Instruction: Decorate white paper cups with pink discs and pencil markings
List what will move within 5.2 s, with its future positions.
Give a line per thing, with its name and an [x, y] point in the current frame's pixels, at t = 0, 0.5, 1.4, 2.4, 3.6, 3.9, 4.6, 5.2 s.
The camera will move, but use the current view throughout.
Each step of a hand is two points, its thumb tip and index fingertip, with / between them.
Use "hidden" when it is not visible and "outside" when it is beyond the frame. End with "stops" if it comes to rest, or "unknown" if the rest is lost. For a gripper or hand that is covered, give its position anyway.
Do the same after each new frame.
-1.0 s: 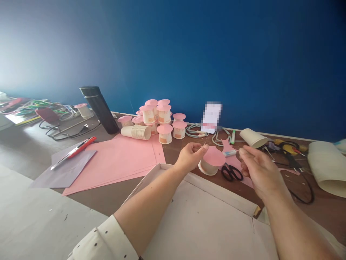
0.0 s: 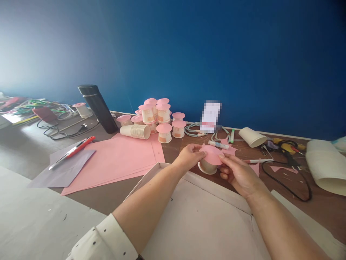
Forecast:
left hand: [209, 152]/[204, 149] [209, 152]/[204, 148] [213, 157]/[204, 149] [217, 158]/[204, 148] [212, 159]/[204, 149] [212, 159]/[204, 150] [206, 148]/[210, 144] [211, 153]/[215, 151]
right hand: [217, 154]/[218, 156] [217, 154]/[218, 157] [213, 158]/[214, 157] [217, 152]/[216, 159] [221, 153]/[225, 166] [219, 154]/[224, 166] [225, 153]/[220, 148] [219, 156]/[214, 152]

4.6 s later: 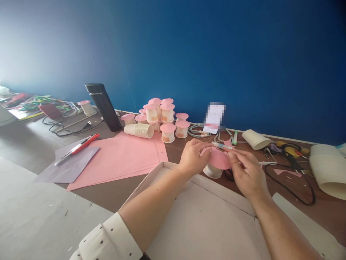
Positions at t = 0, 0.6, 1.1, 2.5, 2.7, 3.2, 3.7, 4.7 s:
left hand: [210, 149]/[214, 145] [215, 154]/[219, 152] [217, 154]/[218, 148] [219, 158]/[218, 150] [218, 157]/[218, 151] [218, 158]/[218, 151] [218, 158]/[216, 153] [217, 158]/[217, 155]
right hand: [230, 154]/[224, 149] [224, 158]/[218, 153] [231, 155]/[227, 146] [223, 161]/[217, 150] [222, 161]/[216, 151] [221, 161]/[215, 151] [222, 161]/[218, 149] [221, 161]/[218, 149]

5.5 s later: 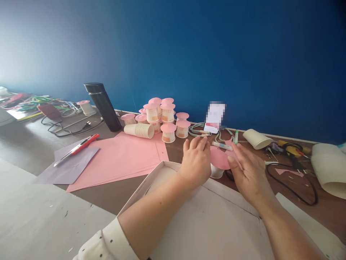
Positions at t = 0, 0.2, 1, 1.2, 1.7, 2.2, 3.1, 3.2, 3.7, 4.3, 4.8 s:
left hand: [206, 157]/[210, 142] [210, 164]/[214, 147] [212, 165]/[215, 148] [214, 166]/[217, 150] [214, 166]/[218, 148] [214, 170]/[221, 148] [213, 171]/[219, 145] [213, 172]/[217, 146] [211, 173]/[215, 146] [222, 177]/[205, 149] [223, 177]/[209, 159]
right hand: [230, 159]/[230, 143] [217, 169]/[224, 147] [218, 169]/[222, 148] [217, 168]/[219, 149] [218, 170]/[228, 145] [214, 175]/[228, 148] [213, 175]/[229, 147] [212, 177]/[224, 148] [210, 177]/[217, 151] [225, 167]/[253, 141] [248, 155]/[255, 142]

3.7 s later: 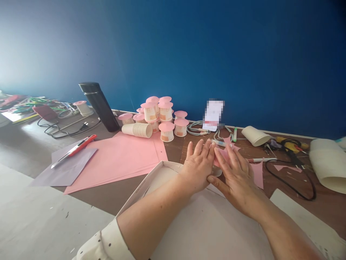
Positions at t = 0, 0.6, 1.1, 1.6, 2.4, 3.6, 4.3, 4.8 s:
pink paper disc: [217, 157] [216, 155] [218, 156] [219, 153] [218, 151] [225, 158] [217, 149] [200, 108]
white paper cup with markings: [217, 171] [214, 168] [216, 168] hidden hidden hidden [219, 162] [203, 117]
left hand: [210, 171]/[214, 144] [221, 175]/[203, 147] [222, 175]/[208, 157] [220, 160]/[216, 139] [217, 160]/[212, 141] [222, 168]/[215, 149] [220, 163]/[210, 144] [205, 121]/[192, 114]
right hand: [209, 175]/[215, 149] [224, 165]/[252, 138] [246, 152]/[253, 139] [247, 151]/[252, 142] [237, 152]/[230, 143] [229, 153]/[223, 149] [243, 148]/[229, 147] [228, 153]/[221, 154]

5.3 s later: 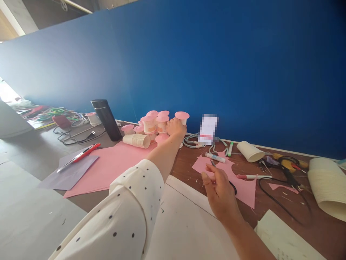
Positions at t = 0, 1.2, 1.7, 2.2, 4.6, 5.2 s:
left hand: [185, 125]/[177, 122] [181, 126]/[178, 130] [178, 126]/[177, 129] unknown
right hand: [204, 174]/[206, 166] [201, 175]/[201, 169] [200, 176]/[200, 169] [198, 178]/[198, 170] [193, 184]/[190, 180] [198, 178]/[195, 177]

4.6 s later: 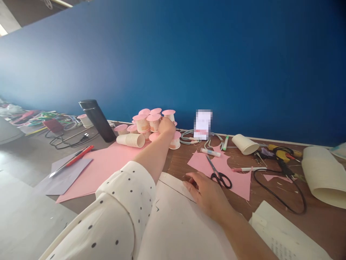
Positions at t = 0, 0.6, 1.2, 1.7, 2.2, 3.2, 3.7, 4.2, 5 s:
plain white paper cup: [244, 144] [244, 144] [244, 144] [244, 143] [244, 143] [231, 147] [226, 147] [245, 143] [237, 149]
plain white paper cup: hidden hidden hidden hidden hidden hidden [241, 150] [265, 150] [283, 148]
left hand: [175, 121]/[168, 119] [163, 125]/[163, 124] [191, 150]/[195, 148] [193, 152]/[197, 150] [193, 153]/[198, 152] [195, 155]/[200, 154] stops
right hand: [187, 181]/[186, 177] [192, 174]/[190, 173] [220, 157]/[218, 156] [242, 145]/[241, 147] [249, 145]/[245, 145] [232, 157]/[239, 149] [232, 155]/[236, 154] [251, 154]/[257, 152] [266, 151]/[269, 151]

